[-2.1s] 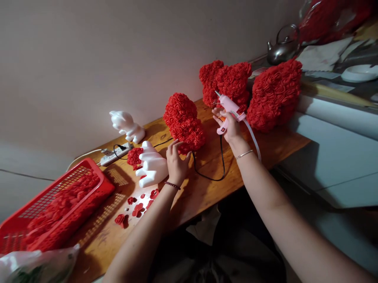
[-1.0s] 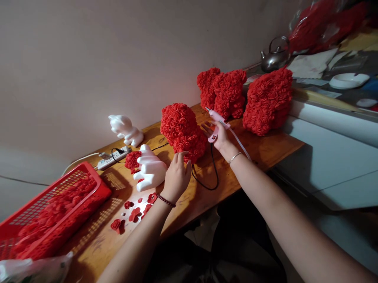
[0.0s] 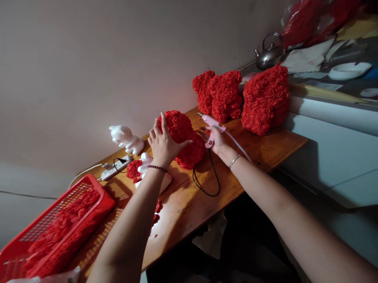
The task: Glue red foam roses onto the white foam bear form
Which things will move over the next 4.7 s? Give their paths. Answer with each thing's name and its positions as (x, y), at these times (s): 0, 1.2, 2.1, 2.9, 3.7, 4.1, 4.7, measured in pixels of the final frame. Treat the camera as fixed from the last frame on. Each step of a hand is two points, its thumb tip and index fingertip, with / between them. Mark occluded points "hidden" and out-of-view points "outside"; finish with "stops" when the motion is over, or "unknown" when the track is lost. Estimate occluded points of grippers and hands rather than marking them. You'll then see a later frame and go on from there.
red rose-covered bear: (183, 137) (183, 138) (179, 139) (180, 139) (179, 141) (179, 136) (179, 128)
pink hot glue gun: (212, 123) (209, 124) (208, 124) (209, 123) (226, 113) (228, 111) (232, 109)
left hand: (191, 143)/(164, 115) (184, 141)/(164, 117) (169, 126)/(161, 119) (164, 128)/(161, 116) (165, 142)/(170, 116) unknown
right hand: (205, 128)/(203, 127) (202, 130)/(203, 130) (202, 129)/(201, 129) (203, 129)/(202, 130) (219, 118)/(220, 120) (221, 116)/(220, 117) (225, 114)/(224, 115)

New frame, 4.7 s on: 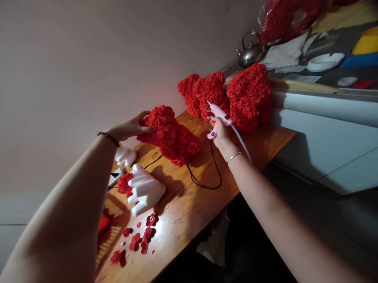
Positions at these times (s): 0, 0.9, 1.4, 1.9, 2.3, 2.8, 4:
red rose-covered bear: (169, 136) (170, 116) stops
pink hot glue gun: (219, 112) (216, 114) (212, 118) (186, 142) (169, 150) (172, 151) (166, 165)
white foam bear with a patch of red roses: (144, 189) (144, 189) (144, 189) (143, 197) (143, 190) (143, 186) (141, 191)
left hand: (159, 130)/(157, 114) (164, 90)/(154, 87) unknown
right hand: (212, 118)/(212, 119) (209, 119)/(210, 121) (205, 125)/(208, 127) (181, 151)/(186, 148) (163, 161)/(170, 157) (168, 163)/(174, 162) (162, 175)/(169, 170)

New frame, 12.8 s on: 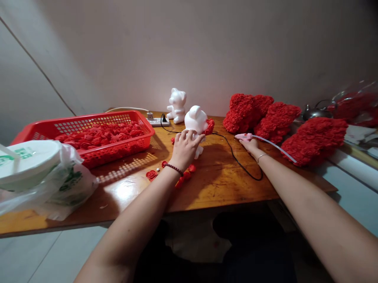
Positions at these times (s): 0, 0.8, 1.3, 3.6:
white foam bear with a patch of red roses: (194, 130) (178, 109) (178, 102) (200, 122)
left hand: (196, 145)/(204, 136) (184, 129)/(187, 118) (185, 131)/(188, 118) (193, 137)/(190, 129)
right hand: (239, 141)/(242, 142) (235, 160)/(238, 153) (219, 121)/(211, 124) (317, 198)/(329, 170)

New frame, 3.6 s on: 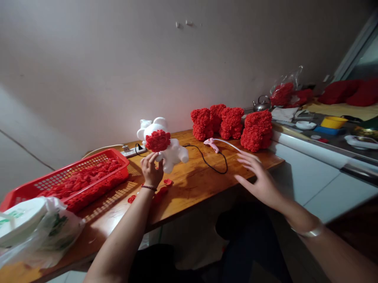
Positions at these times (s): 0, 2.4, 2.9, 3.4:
white foam bear with a patch of red roses: (164, 146) (162, 141) (166, 144) (174, 149)
left hand: (161, 159)/(158, 154) (163, 156)/(158, 148) (164, 157)/(160, 150) (169, 159)/(167, 152)

